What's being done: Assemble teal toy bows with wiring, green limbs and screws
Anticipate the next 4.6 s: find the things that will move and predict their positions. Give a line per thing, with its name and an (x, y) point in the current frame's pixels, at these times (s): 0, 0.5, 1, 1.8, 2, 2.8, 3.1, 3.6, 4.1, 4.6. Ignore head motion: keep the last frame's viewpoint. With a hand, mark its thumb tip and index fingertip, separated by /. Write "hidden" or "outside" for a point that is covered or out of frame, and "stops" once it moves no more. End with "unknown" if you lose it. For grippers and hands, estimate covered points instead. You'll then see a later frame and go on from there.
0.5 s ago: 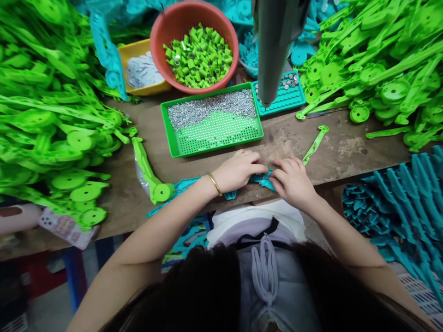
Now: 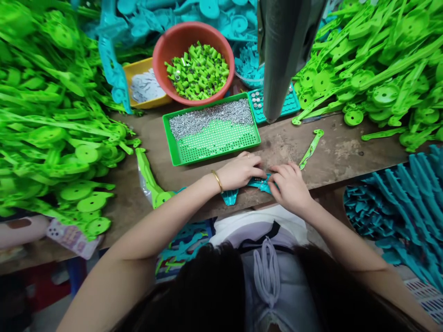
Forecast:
translucent plastic limb cover: hidden hidden hidden hidden (398, 3) (291, 159) (292, 158) (296, 157) stops
left hand: (256, 173)/(266, 178) (254, 177)/(264, 181) (262, 185)/(262, 182) (261, 185)/(268, 178) (276, 186)/(280, 179) (293, 186)/(290, 176) stops
right hand: (270, 182)/(269, 183) (269, 183)/(268, 183) (310, 53)/(307, 52) unknown

